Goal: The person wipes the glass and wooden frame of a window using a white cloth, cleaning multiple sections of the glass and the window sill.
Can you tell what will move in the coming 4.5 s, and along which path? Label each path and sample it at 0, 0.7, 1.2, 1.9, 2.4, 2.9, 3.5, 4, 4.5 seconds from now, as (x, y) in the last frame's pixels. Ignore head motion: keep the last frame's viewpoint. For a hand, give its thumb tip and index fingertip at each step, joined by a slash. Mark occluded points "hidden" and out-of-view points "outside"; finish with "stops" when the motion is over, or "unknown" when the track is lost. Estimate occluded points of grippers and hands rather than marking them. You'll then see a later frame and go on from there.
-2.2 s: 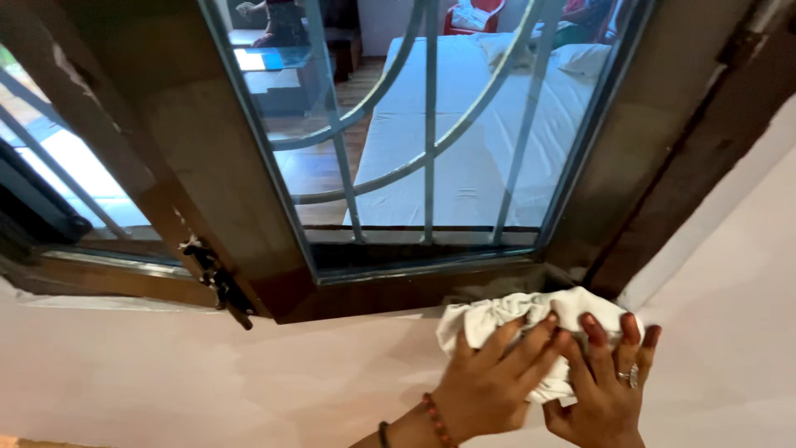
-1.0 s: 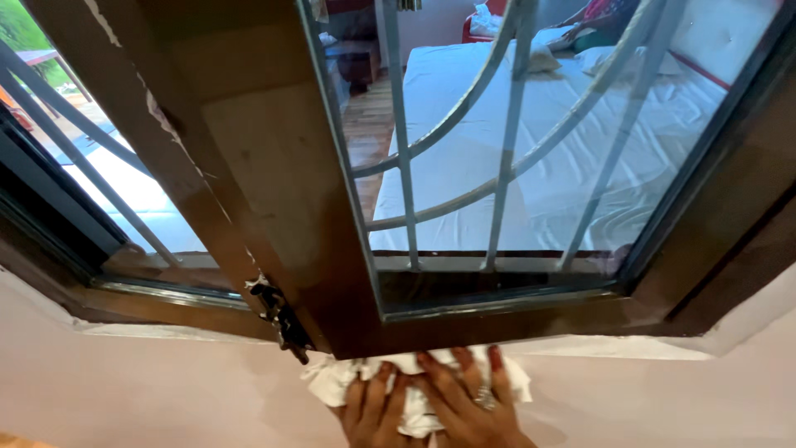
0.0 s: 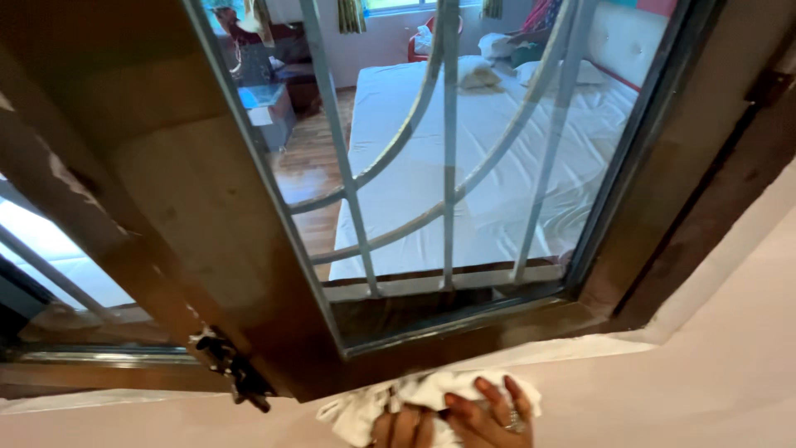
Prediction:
white cloth: (425, 404) (593, 344) (601, 285) (533, 296) (430, 346) (417, 320) (438, 257) (499, 271) (516, 339)
left hand: (429, 404)/(414, 376) (620, 404)/(628, 380) (614, 331)/(627, 292) (557, 342)/(563, 308) (440, 390)/(448, 343) (435, 370)/(441, 313) (501, 325)/(494, 249) (557, 336)/(549, 264) (531, 394)/(548, 340)
right hand: (452, 416)/(448, 412) (603, 387)/(634, 354) (593, 356)/(632, 292) (537, 359)/(584, 290) (442, 392)/(462, 323) (447, 389)/(464, 304) (507, 297)/(517, 231) (544, 301)/(566, 259) (562, 368)/(565, 334)

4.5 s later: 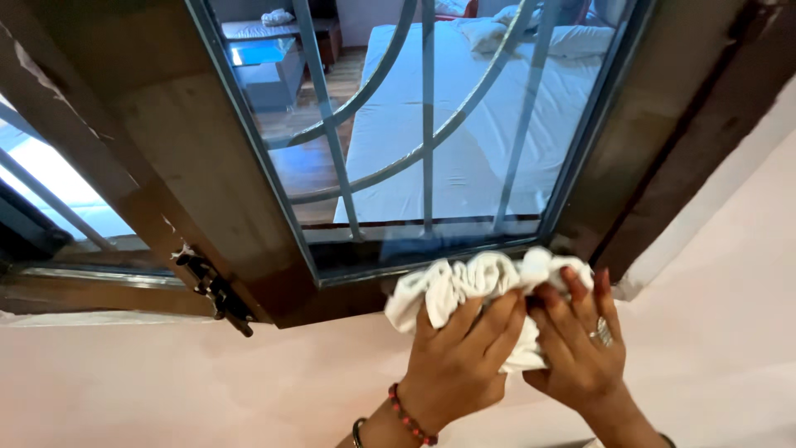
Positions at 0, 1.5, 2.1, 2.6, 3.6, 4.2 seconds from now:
white cloth: (488, 299) (491, 321) (402, 338) (344, 351) (519, 321) (489, 324)
left hand: (496, 350)/(516, 300) (490, 357)/(497, 322) (389, 358)/(388, 327) (340, 365)/(324, 330) (540, 381)/(528, 317) (499, 374)/(495, 326)
right hand: (528, 329)/(535, 298) (507, 345)/(523, 306) (419, 351)/(422, 313) (364, 359)/(357, 321) (529, 359)/(547, 309) (507, 349)/(525, 309)

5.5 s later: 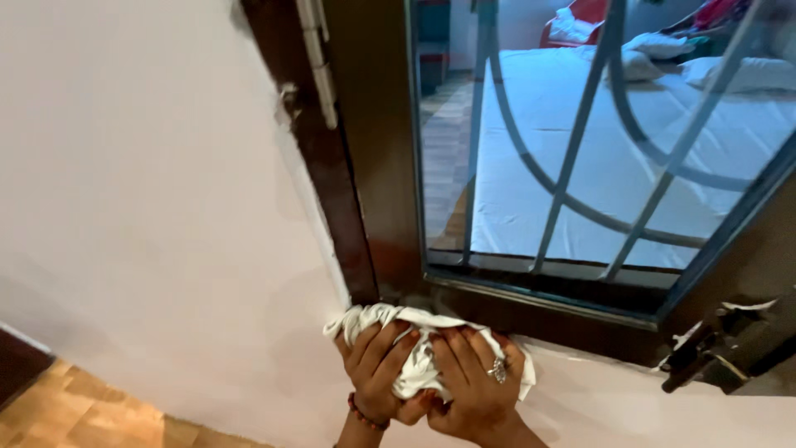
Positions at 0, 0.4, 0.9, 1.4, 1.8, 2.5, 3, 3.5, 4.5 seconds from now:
white cloth: (425, 348) (436, 349) (524, 369) (695, 407) outside outside outside outside (773, 210)
left hand: (429, 387)/(412, 331) (436, 387)/(413, 337) (524, 404)/(493, 355) outside/(686, 390) outside outside outside outside (744, 307)/(755, 202)
right hand: (432, 381)/(437, 336) (446, 382)/(446, 338) (544, 391)/(538, 360) (719, 438)/(717, 396) outside outside outside outside (753, 279)/outside

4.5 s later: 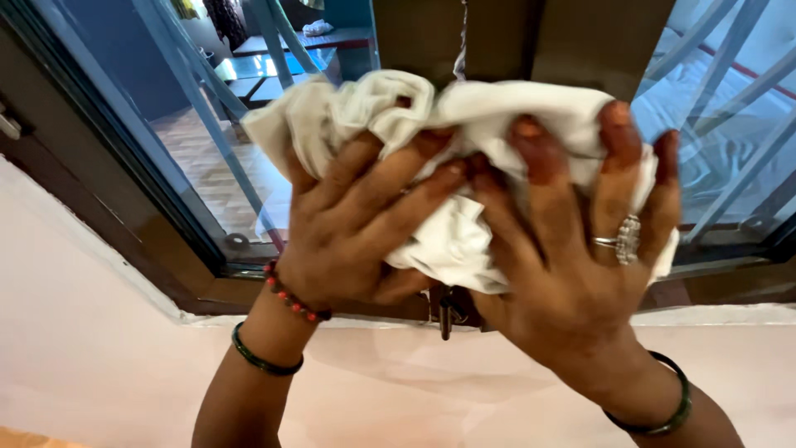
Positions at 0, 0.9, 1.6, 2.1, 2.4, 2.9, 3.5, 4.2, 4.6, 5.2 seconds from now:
white cloth: (458, 174) (230, 214) (285, 292) (321, 315) (357, 356) (578, 344) (619, 274) (663, 320) (608, 347) (565, 351)
left hand: (448, 266)/(450, 169) (226, 266)/(207, 201) (289, 339)/(257, 285) (332, 359)/(297, 304) (363, 382)/(340, 342) (555, 381)/(572, 339) (645, 331)/(675, 255) (652, 352)/(676, 310) (584, 391)/(581, 343) (549, 390)/(549, 334)
right hand: (452, 240)/(486, 161) (258, 260)/(235, 201) (306, 316)/(274, 281) (336, 332)/(310, 310) (392, 368)/(368, 354) (599, 355)/(608, 344) (652, 308)/(673, 253) (685, 307)/(697, 303) (607, 360)/(621, 326) (582, 397)/(581, 328)

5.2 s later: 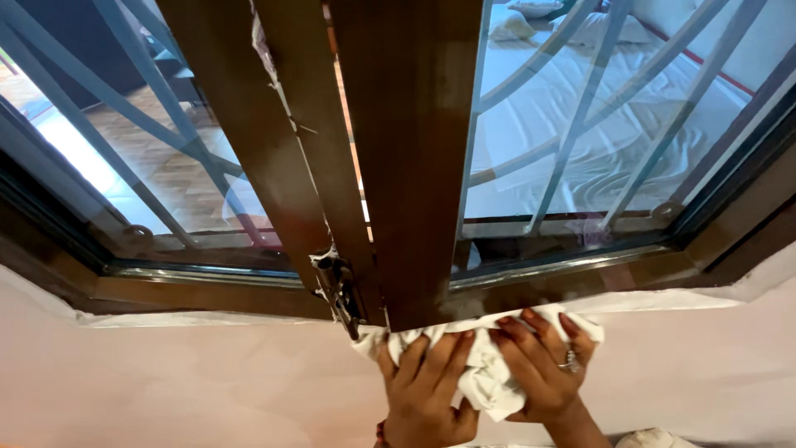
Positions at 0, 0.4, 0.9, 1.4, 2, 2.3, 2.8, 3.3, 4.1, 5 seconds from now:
white cloth: (483, 351) (572, 338) (650, 341) (555, 367) (524, 297) (531, 302) (583, 248) (706, 182) (659, 300) (572, 344)
left hand: (468, 389)/(467, 333) (551, 382)/(563, 327) (637, 385)/(651, 334) (534, 396)/(555, 366) (505, 349)/(524, 303) (531, 346)/(531, 279) (589, 286)/(635, 219) (704, 233)/(780, 142) (654, 335)/(684, 291) (543, 386)/(560, 331)
right hand: (492, 398)/(501, 328) (594, 342)/(597, 321) (667, 363)/(678, 326) (557, 397)/(575, 361) (558, 312)/(571, 295) (552, 285)/(564, 276) (636, 245)/(648, 234) (730, 226)/(750, 211) (677, 307)/(685, 297) (560, 373)/(583, 334)

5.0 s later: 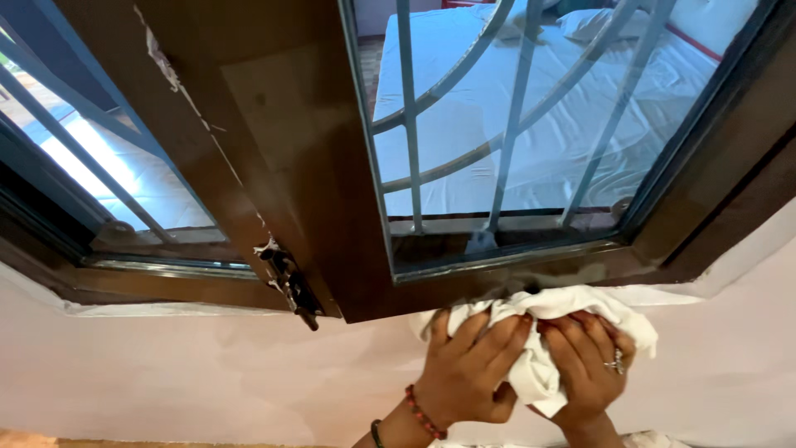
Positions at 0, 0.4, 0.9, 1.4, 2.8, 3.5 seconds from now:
white cloth: (537, 333) (443, 349) (414, 352) (551, 343) (581, 357) (352, 360)
left hand: (510, 376)/(525, 321) (422, 380)/(427, 330) (425, 395)/(398, 336) (526, 370)/(549, 341) (572, 378)/(594, 359) (363, 394)/(332, 351)
right hand: (525, 362)/(549, 324) (439, 381)/(450, 330) (418, 399)/(421, 337) (557, 362)/(568, 335) (566, 392)/(608, 352) (351, 418)/(356, 357)

